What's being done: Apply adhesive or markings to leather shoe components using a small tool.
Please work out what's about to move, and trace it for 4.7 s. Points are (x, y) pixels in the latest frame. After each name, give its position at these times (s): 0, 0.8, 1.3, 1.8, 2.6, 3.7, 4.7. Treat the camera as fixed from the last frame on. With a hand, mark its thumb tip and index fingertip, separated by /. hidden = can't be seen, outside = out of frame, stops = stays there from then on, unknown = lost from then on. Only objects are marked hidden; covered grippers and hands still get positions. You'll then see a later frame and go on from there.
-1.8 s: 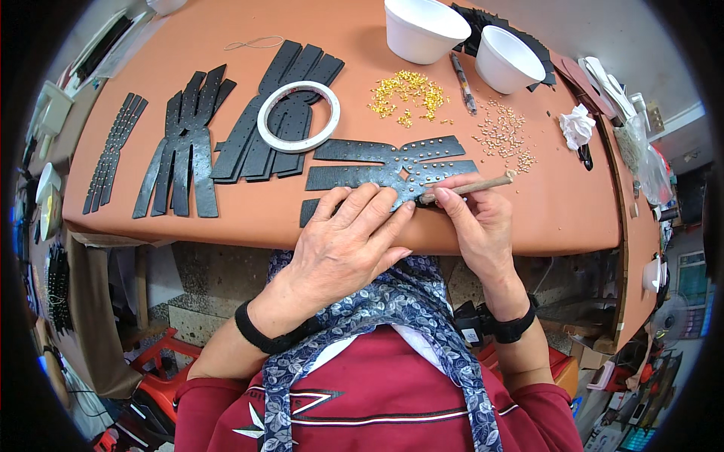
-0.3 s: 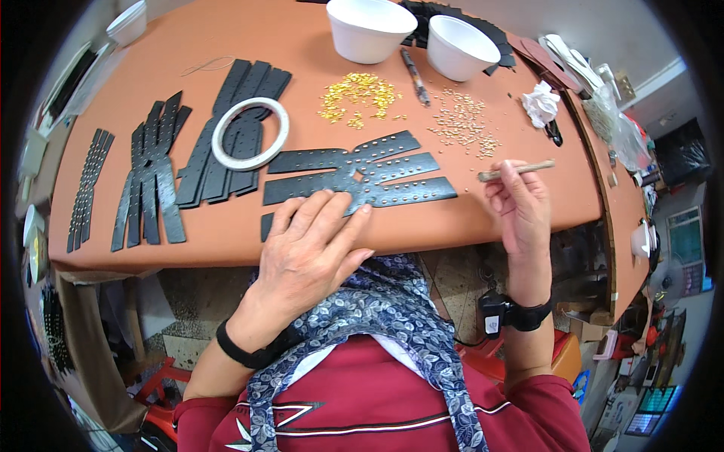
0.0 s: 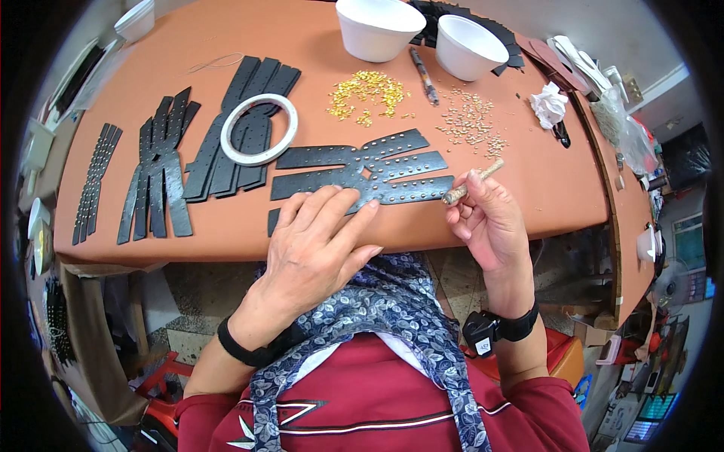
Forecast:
thin wooden stud-picking stick: (474, 182) (431, 182) (415, 194) (429, 173) (543, 165) (506, 159) (407, 169)
right hand: (477, 174)/(457, 185) (401, 189)/(397, 183) (388, 200)/(391, 196) (399, 183)/(393, 183) (523, 158)/(518, 154) (489, 157)/(481, 154) (379, 182)/(381, 175)

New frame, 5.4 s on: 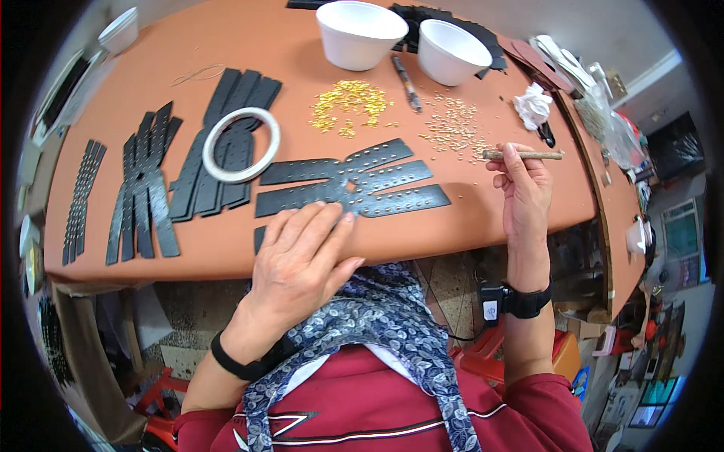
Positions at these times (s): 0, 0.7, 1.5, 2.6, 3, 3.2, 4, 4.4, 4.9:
thin wooden stud-picking stick: (524, 155) (503, 154) (437, 166) (397, 156) (390, 162) (388, 163) (485, 139) (527, 164) (492, 152)
right hand: (506, 148)/(498, 146) (482, 152)/(478, 152) (411, 170)/(404, 169) (370, 164)/(367, 167) (362, 174)/(361, 176) (358, 176)/(359, 177) (468, 136)/(458, 138) (508, 160)/(504, 156) (470, 154)/(468, 153)

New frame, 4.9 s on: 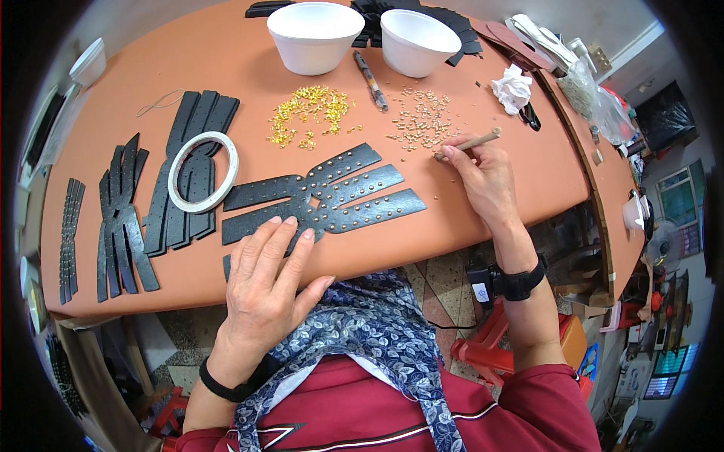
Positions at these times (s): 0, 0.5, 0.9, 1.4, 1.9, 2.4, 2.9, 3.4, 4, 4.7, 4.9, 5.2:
thin wooden stud-picking stick: (468, 144) (484, 132) (361, 163) (348, 168) (356, 159) (350, 162) (357, 150) (349, 158) (348, 161) (354, 153) (355, 154) (349, 160)
left hand: (317, 281)/(308, 235) (322, 278)/(311, 235) (332, 277)/(317, 234) stops
right hand: (445, 148)/(443, 147) (461, 132)/(455, 132) (331, 178)/(325, 176) (321, 183)/(320, 179) (330, 174)/(326, 172) (320, 181)/(322, 178) (327, 162)/(327, 168) (321, 174)/(322, 173) (319, 177)/(321, 178) (325, 168)/(325, 171) (327, 169)/(327, 169) (320, 176)/(321, 178)

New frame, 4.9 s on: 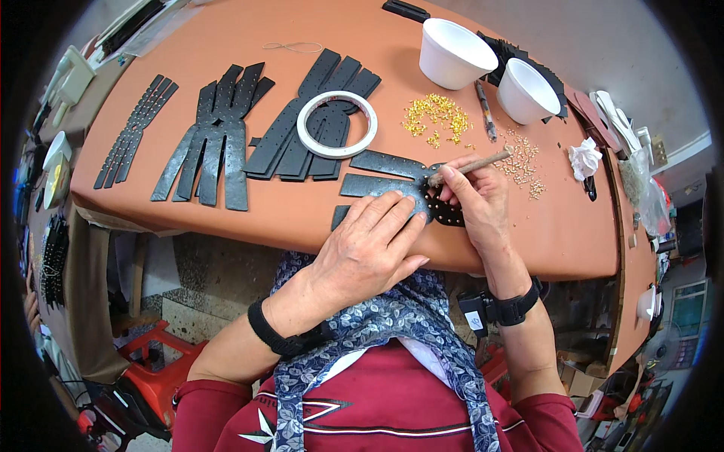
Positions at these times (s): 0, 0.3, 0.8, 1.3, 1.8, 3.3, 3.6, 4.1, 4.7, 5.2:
thin wooden stud-picking stick: (469, 167) (465, 170) (459, 174) (470, 165) (533, 190) (555, 197) (544, 189) (538, 182) (521, 185) (464, 168)
right hand: (443, 170)/(441, 171) (437, 174)/(434, 176) (433, 180)/(432, 177) (449, 164)/(442, 166) (518, 183)/(508, 179) (544, 189)/(539, 188) (530, 183)/(525, 183) (526, 183)/(525, 184) (508, 177)/(498, 179) (439, 168)/(437, 172)

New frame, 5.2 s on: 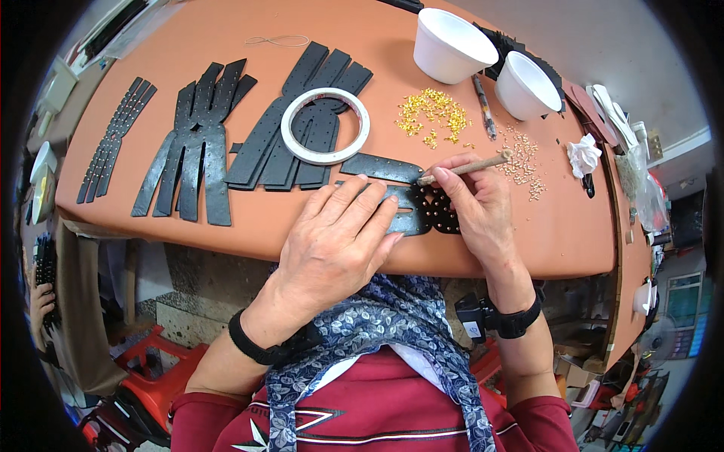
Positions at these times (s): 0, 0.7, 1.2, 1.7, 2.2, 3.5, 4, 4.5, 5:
thin wooden stud-picking stick: (463, 169) (445, 166) (548, 178) (571, 218) (567, 191) (482, 197) (468, 189) stops
left hand: (385, 238)/(389, 201) (386, 238)/(389, 204) (375, 234)/(386, 201) (364, 233)/(378, 199) unknown
right hand: (436, 170)/(433, 173) (420, 175)/(424, 172) (536, 170)/(527, 164) (561, 209)/(556, 208) (554, 185)/(549, 188) (454, 196)/(447, 194) (436, 192)/(434, 188) (440, 187)/(436, 184) (442, 186)/(438, 183)

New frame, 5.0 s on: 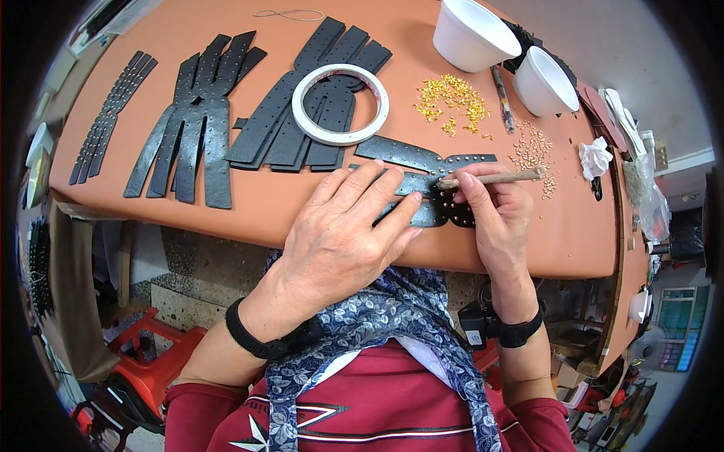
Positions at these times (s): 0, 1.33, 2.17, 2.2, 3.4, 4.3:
thin wooden stud-picking stick: (491, 179) (486, 171) (481, 176) (481, 177) (470, 177) (594, 221)
left hand: (401, 234)/(415, 200) (401, 229)/(412, 199) (401, 231)/(413, 199) (401, 231)/(413, 199) (400, 231)/(412, 199) (378, 225)/(401, 195)
right hand: (460, 176)/(456, 172) (458, 170)/(453, 172) (450, 175)/(448, 175) (450, 174)/(448, 174) (438, 178)/(442, 177) (591, 208)/(581, 207)

